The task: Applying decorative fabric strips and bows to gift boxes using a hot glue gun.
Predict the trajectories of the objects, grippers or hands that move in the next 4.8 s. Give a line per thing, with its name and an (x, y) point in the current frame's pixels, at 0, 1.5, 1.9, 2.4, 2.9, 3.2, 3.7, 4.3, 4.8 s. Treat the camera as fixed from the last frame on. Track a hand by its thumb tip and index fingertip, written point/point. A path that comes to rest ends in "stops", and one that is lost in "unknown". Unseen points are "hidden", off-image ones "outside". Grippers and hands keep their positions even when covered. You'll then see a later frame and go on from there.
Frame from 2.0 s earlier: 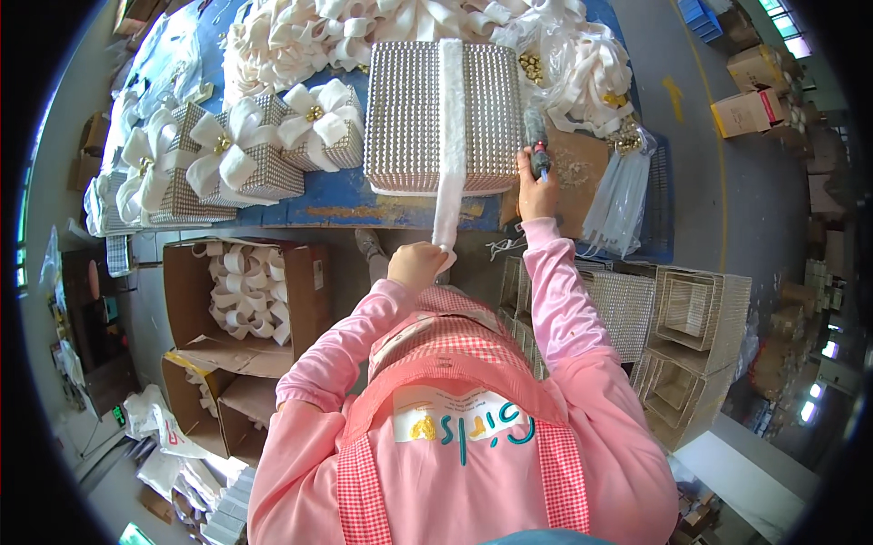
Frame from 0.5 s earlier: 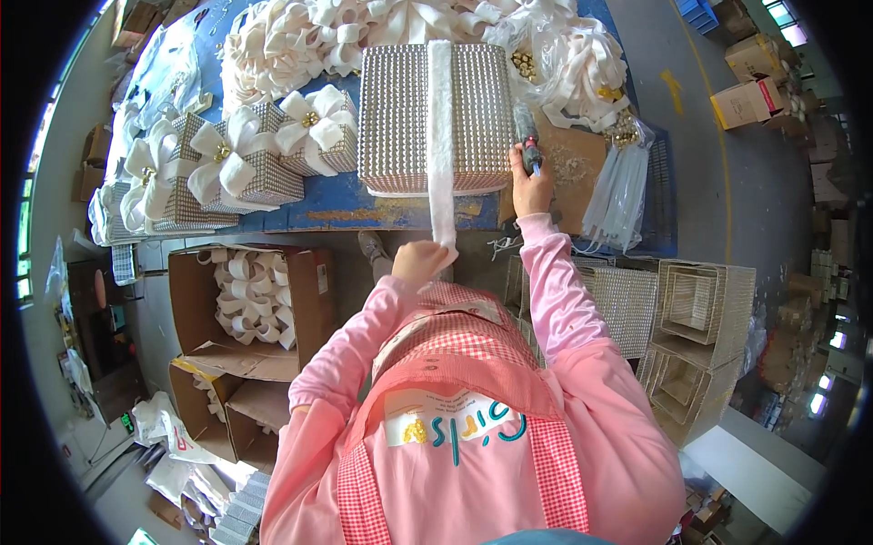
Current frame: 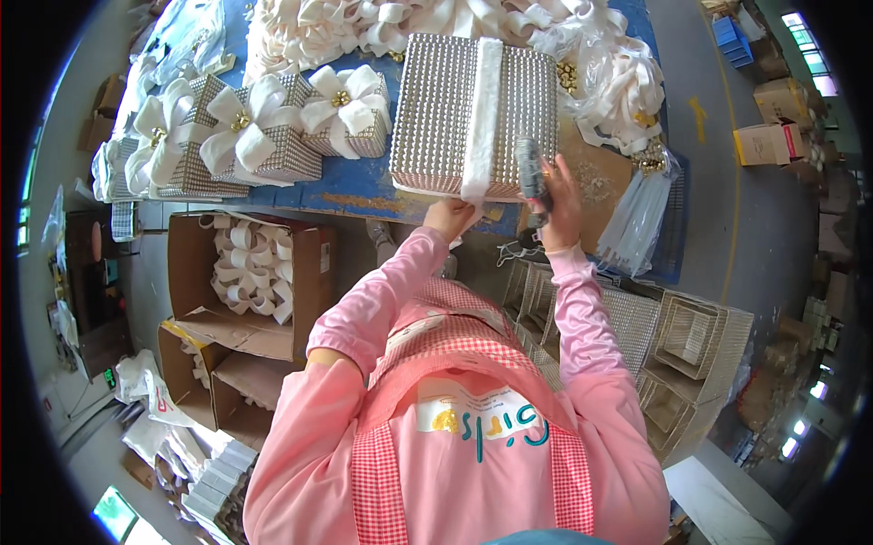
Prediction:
large silver beaded gift box: (473, 119) (469, 102) (473, 96) (472, 110) (467, 126) (461, 131) (464, 124) (472, 119) (457, 136)
white fluffy fabric strip: (482, 136) (489, 109) (494, 104) (493, 126) (473, 137) (468, 134) (477, 119) (481, 124) (458, 136)
gray hot glue gun with red switch: (533, 180) (541, 82) (552, 60) (562, 87) (529, 154) (520, 163) (525, 161) (541, 123) (529, 40)
left hand: (480, 207)/(474, 205) (468, 176)/(459, 182) (469, 173)/(469, 179) (468, 208)/(466, 214) (455, 237)/(454, 235) (487, 65)/(492, 52) (472, 178)/(494, 143) (403, 149)/(393, 131) (399, 86)/(385, 95)
right hand: (545, 191)/(550, 177) (544, 107)/(556, 88) (550, 89)/(566, 65) (556, 111)/(576, 95) (543, 170)/(551, 150) (534, 182)/(543, 158) (541, 179)/(546, 156) (549, 140)/(559, 120) (527, 76)/(535, 56)

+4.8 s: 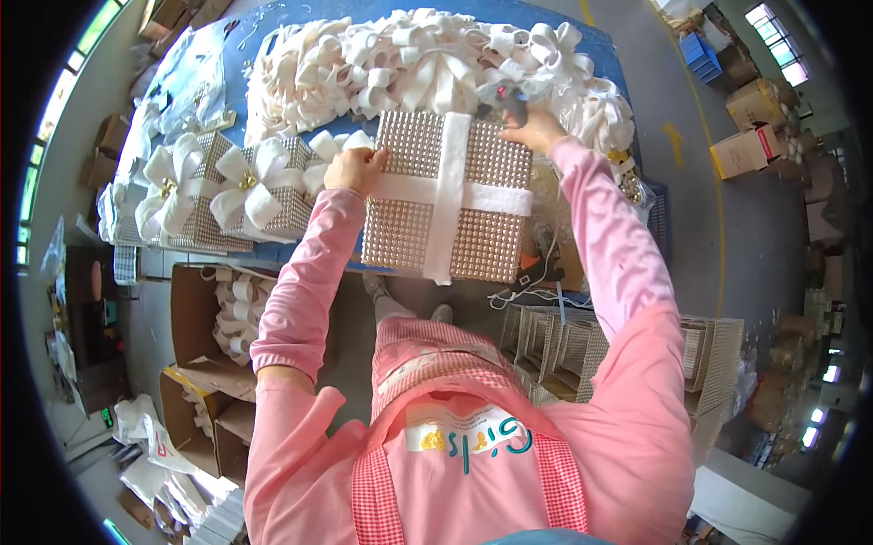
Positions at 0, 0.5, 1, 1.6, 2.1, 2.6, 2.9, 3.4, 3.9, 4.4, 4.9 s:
white fluffy fabric strip: (449, 195) (447, 202) (447, 195) (446, 195) (444, 216) (436, 240) (462, 142) (470, 115) (470, 116) (468, 125) (446, 225)
gray hot glue gun with red switch: (507, 102) (577, 134) (578, 243) (571, 218) (580, 252) (549, 240) (541, 214) (513, 188) (500, 170) (496, 172) (544, 203)
left hand: (395, 152)/(382, 160) (466, 142)/(468, 114) (406, 191)/(407, 166) (401, 254)/(401, 248) (443, 309)/(445, 297) (406, 280)/(411, 273) (475, 119)/(473, 116) (502, 54)/(491, 63) (506, 48)/(495, 61) (504, 76)/(485, 87) (445, 319)/(449, 321)
right hand: (507, 136)/(514, 117) (565, 150)/(570, 146) (562, 255)/(565, 250) (551, 230)/(558, 223) (573, 267)/(571, 260) (546, 266)/(550, 255) (541, 244)/(556, 215) (516, 208)/(532, 190) (502, 188)/(521, 177) (501, 189)/(517, 185) (537, 216)/(541, 213)

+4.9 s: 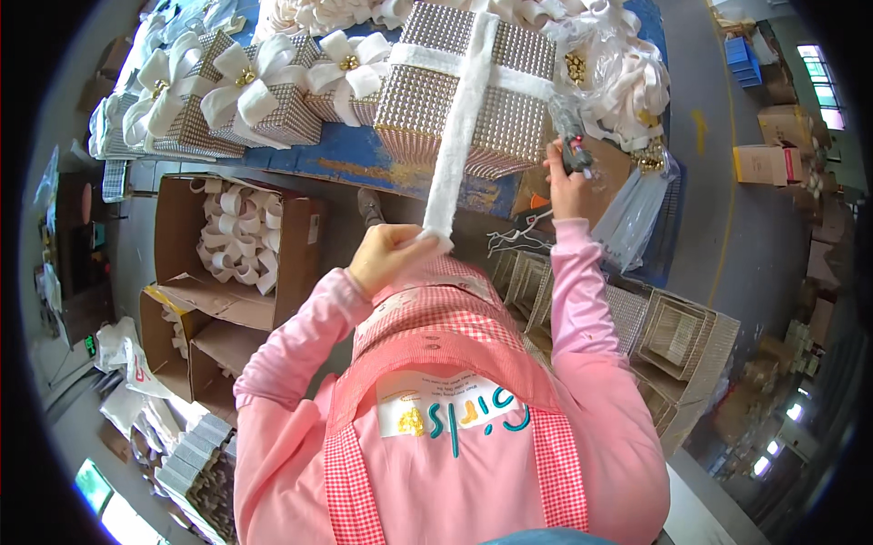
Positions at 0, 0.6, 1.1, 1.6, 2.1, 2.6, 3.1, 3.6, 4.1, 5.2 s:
large silver beaded gift box: (467, 90) (467, 88) (465, 86) (468, 85) (463, 86) (464, 89) (460, 89) (454, 102) (449, 109) (439, 122)
white fluffy fabric strip: (460, 129) (460, 122) (462, 115) (462, 109) (467, 103) (469, 108) (457, 112) (438, 113) (430, 116) (425, 129)
gray hot glue gun with red switch: (569, 135) (554, 131) (552, 131) (550, 133) (549, 134) (559, 135) (584, 201) (547, 237) (533, 233) (510, 202)
left hand: (441, 239)/(445, 243) (450, 233)/(451, 247) (438, 219)/(438, 216) (481, 84)/(488, 65) (454, 176)/(468, 149) (398, 139)/(404, 146) (470, 187)/(473, 198) (497, 170)/(499, 174) (497, 167)/(499, 171) (489, 175)/(491, 174)
right hand: (559, 146)/(563, 145) (544, 144)/(554, 147) (541, 143)/(552, 146) (537, 144)/(549, 147) (538, 144)/(550, 148) (548, 148)/(554, 150) (568, 218)/(571, 214) (537, 250)/(537, 245) (523, 249)/(528, 246) (502, 215)/(511, 217)

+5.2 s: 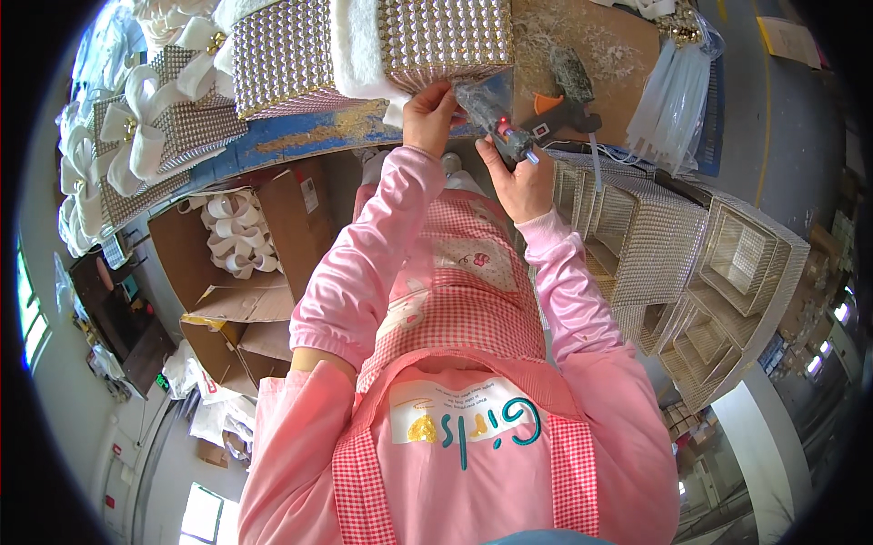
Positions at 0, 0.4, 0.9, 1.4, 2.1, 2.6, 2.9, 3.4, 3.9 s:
large silver beaded gift box: (368, 48) (369, 50) (367, 43) (356, 28) (341, 31) (335, 43) stops
white fluffy fabric strip: (357, 61) (353, 63) (348, 56) (345, 46) (322, 46) (306, 59) stops
gray hot glue gun with red switch: (495, 123) (515, 125) (528, 136) (560, 174) (552, 161) (506, 118) (496, 113) (491, 114) (513, 125)
left hand: (459, 89)/(464, 86) (462, 86)/(469, 86) (460, 80)/(467, 78) (471, 77)/(479, 75) (467, 95)/(472, 101) (465, 88)/(467, 90) (460, 89)/(463, 89) (461, 92)/(461, 90) (465, 91)/(467, 87)
right hand: (487, 146)/(504, 142) (504, 146)/(517, 144) (517, 162)/(525, 160) (550, 198)/(555, 196) (546, 179)/(543, 178) (502, 131)/(493, 139) (489, 124)/(483, 133) (485, 126)/(483, 133) (506, 138)/(498, 142)

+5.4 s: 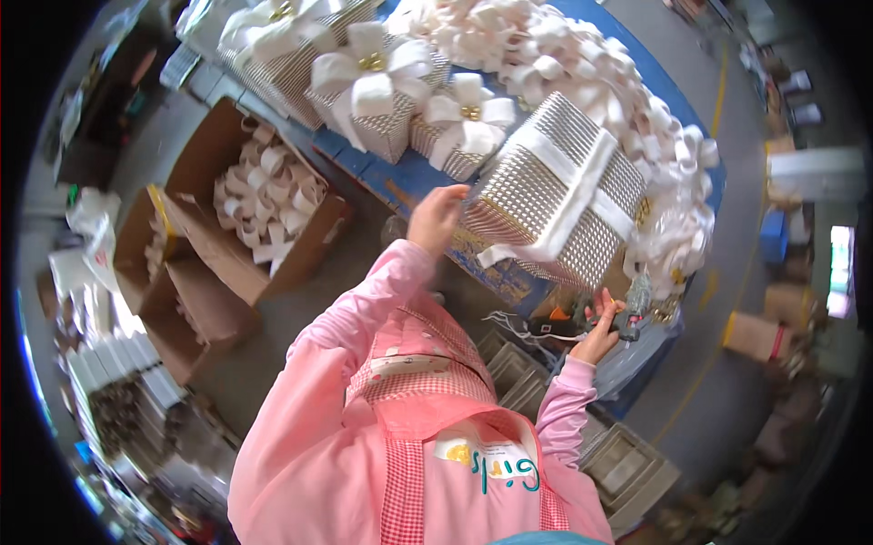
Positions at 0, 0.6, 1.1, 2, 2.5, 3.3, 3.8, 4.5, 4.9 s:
large silver beaded gift box: (557, 193) (543, 196) (585, 214) (560, 207) stops
white fluffy fabric strip: (566, 221) (602, 235) (599, 234) (575, 204) (598, 173) (622, 164) (627, 167) (639, 166) (661, 148)
gray hot glue gun with red switch: (633, 308) (658, 295) (708, 233) (680, 304) (650, 338) (658, 267) (667, 264) (673, 266) (702, 243)
left hand: (469, 207)/(472, 194) (529, 216)/(530, 184) (592, 128)/(575, 126) (534, 270)/(568, 275) (584, 186)/(601, 179) (666, 170)/(652, 172) (667, 169)/(652, 171) (678, 167)/(664, 164) (717, 152)/(701, 139)
right hand: (622, 305)/(620, 298) (648, 286)/(647, 292) (700, 231)/(694, 235) (668, 298)/(659, 293) (637, 348)/(633, 340) (638, 293)/(652, 284) (646, 285)/(658, 279) (654, 287)/(659, 285) (686, 264)/(692, 259)

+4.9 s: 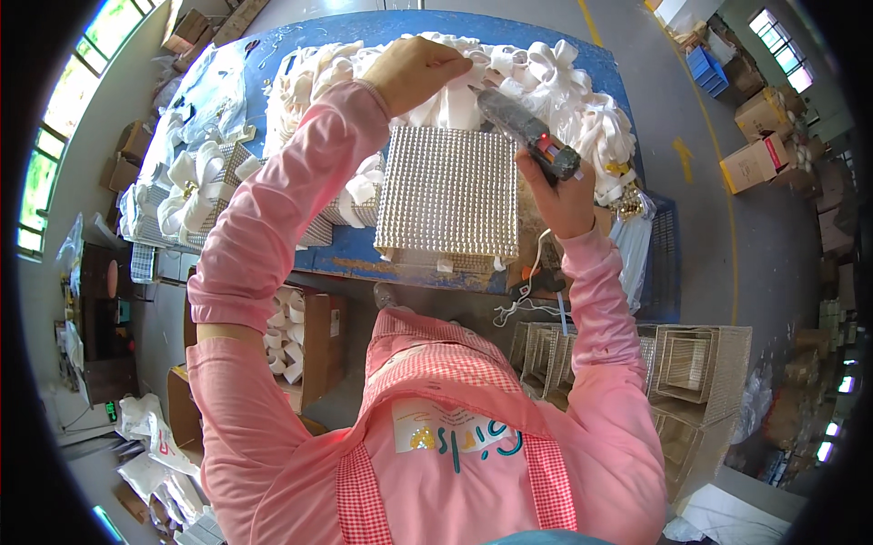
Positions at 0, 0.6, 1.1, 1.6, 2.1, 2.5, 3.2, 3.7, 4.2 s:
white fluffy fabric strip: (460, 98) (458, 94) (459, 88) (455, 84) (455, 147) (453, 192) (455, 191) (455, 191) (449, 202)
gray hot glue gun with red switch: (529, 134) (514, 124) (499, 134) (491, 137) (546, 195) (533, 210) (530, 211) stops
left hand: (475, 65)/(468, 67) (476, 57)/(472, 55) (475, 55)/(470, 51) (474, 43)/(471, 50) (460, 172)/(466, 171) (450, 258)/(447, 256) (450, 246)/(454, 254) (459, 255)/(464, 259) (465, 153)/(465, 125)
right hand: (525, 160)/(536, 152) (513, 145)/(527, 142) (499, 146)/(517, 154) (488, 146)/(511, 161) (540, 204)/(540, 204) (525, 224)/(533, 224) (523, 221)/(533, 223) (522, 223)/(535, 223) (519, 230)/(533, 228)

